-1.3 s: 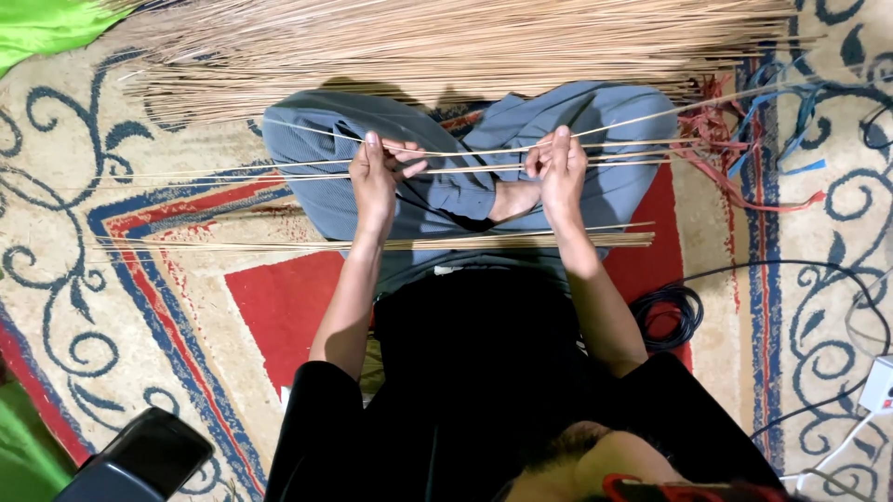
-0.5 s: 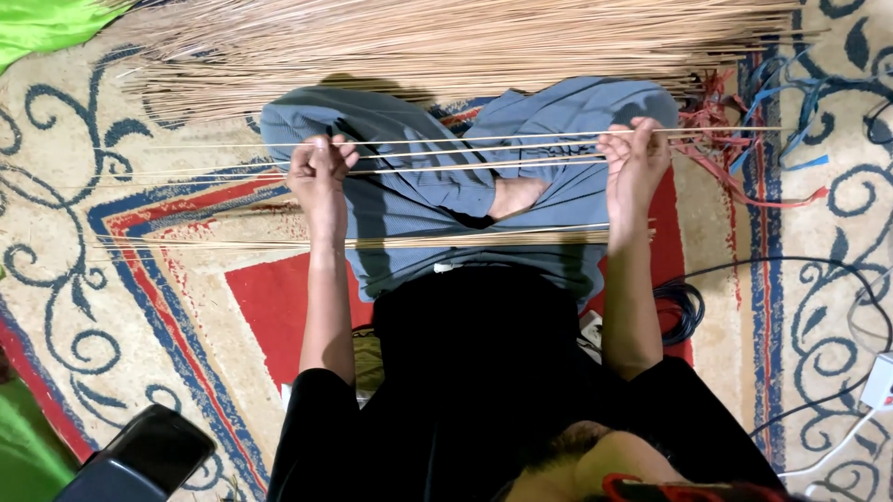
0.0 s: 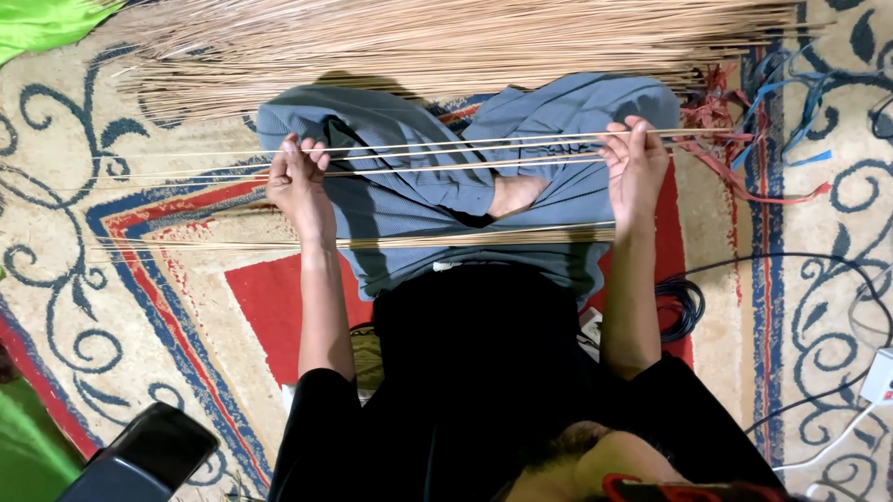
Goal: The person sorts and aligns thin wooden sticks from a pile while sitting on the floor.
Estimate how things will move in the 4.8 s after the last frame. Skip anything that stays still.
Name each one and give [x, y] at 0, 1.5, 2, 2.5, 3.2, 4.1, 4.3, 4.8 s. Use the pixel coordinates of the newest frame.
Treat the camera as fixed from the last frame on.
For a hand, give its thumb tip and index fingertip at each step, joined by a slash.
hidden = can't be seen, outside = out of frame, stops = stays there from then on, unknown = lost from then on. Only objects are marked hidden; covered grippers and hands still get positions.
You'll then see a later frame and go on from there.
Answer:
thin wooden stick: hidden hidden hidden hidden [380, 80] [332, 137] [325, 134] [307, 135]
left hand: [289, 147]/[295, 137] [418, 13]/[417, 11] unknown
right hand: [642, 122]/[628, 120] [544, 11]/[544, 2] [560, 3]/outside outside [529, 83]/[560, 100] [571, 111]/[557, 109] [592, 107]/[573, 105] [585, 115]/[542, 115]

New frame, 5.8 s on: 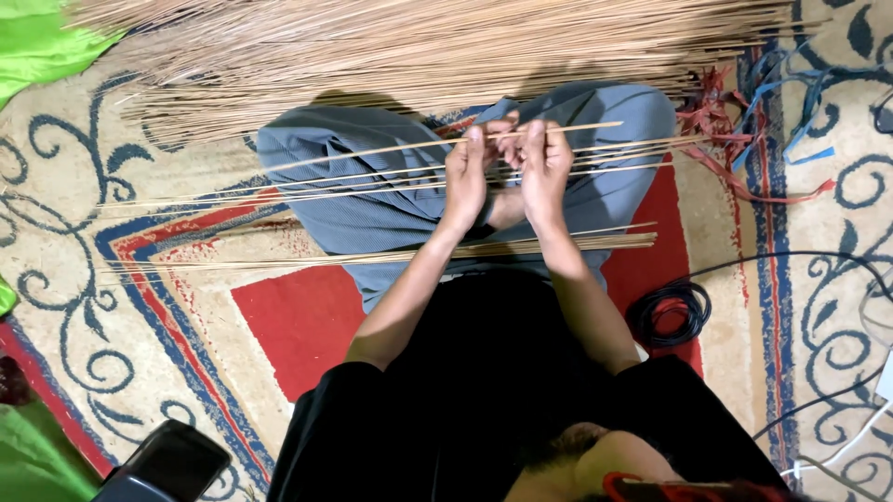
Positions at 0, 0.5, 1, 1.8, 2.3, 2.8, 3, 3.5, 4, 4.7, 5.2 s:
thin wooden stick: [328, 158] [369, 132] [378, 123] [425, 134] [455, 144] [446, 153] [438, 144] [505, 146] [531, 145] [463, 149] [500, 145]
left hand: [475, 129]/[509, 126] [413, 126]/[445, 129] [423, 123]/[456, 130] [360, 133]/[399, 131] [377, 135]/[411, 140] [385, 135]/[419, 145] [389, 141]/[423, 142] [377, 148]/[413, 152] [388, 138]/[420, 149] [411, 141]/[443, 143] [360, 150]/[393, 151]
right hand: [537, 125]/[521, 133] [569, 117]/[535, 125] [575, 118]/[541, 128] [602, 118]/[567, 121] [588, 114]/[554, 127] [589, 113]/[556, 129] [570, 125]/[539, 129] [566, 125]/[535, 137] [573, 120]/[543, 137] [529, 137]/[504, 141] [567, 123]/[539, 135]

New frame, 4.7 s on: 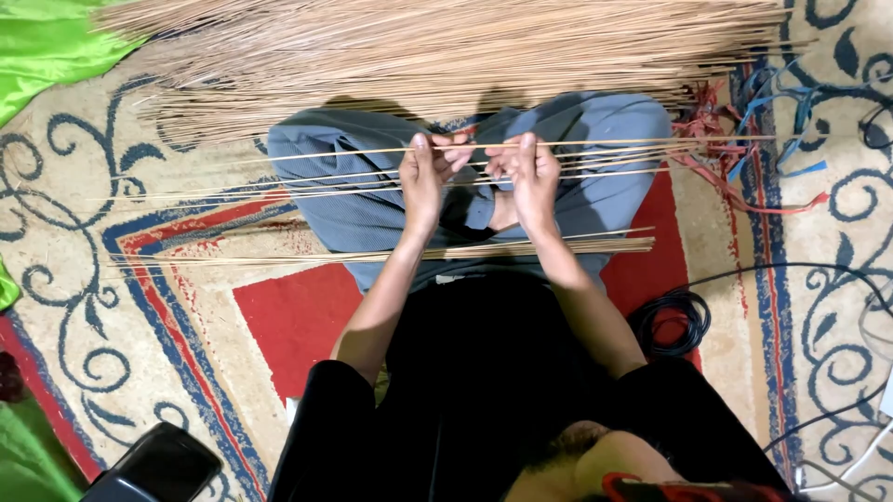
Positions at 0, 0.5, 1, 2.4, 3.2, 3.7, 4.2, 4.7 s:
thin wooden stick: [467, 146] [503, 143] [540, 138] [547, 142] [558, 135] [486, 146] [468, 175] [472, 165]
left hand: [417, 138]/[448, 141] [369, 145]/[400, 148] [379, 138]/[408, 144] [354, 143]/[383, 151] [349, 137]/[380, 145] [347, 152]/[352, 146] [382, 184]/[381, 181] [396, 175]/[396, 189]
right hand: [530, 136]/[506, 140] [567, 124]/[540, 136] [571, 117]/[544, 136] [580, 121]/[559, 140] [582, 120]/[561, 133] [599, 130]/[596, 131] [578, 163]/[570, 163] [565, 164]/[555, 176]

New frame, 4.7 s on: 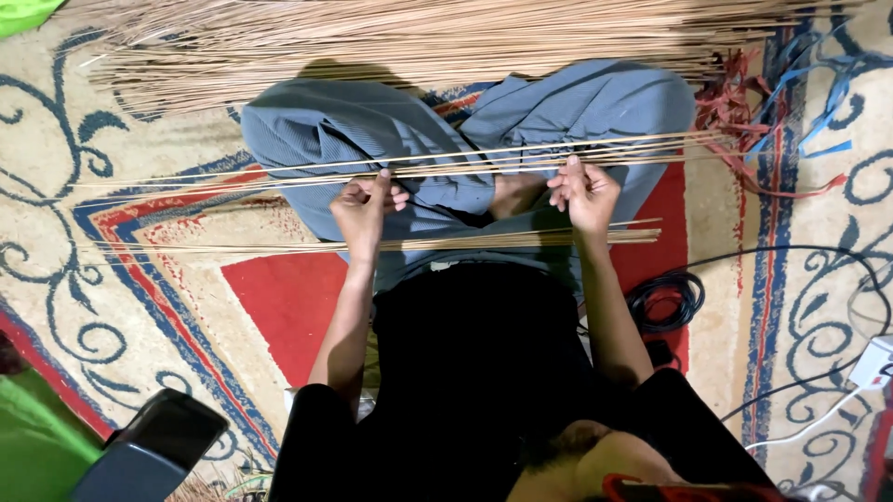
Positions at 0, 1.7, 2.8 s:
left hand: [387, 170]/[388, 183] outside [385, 193]/[404, 179]

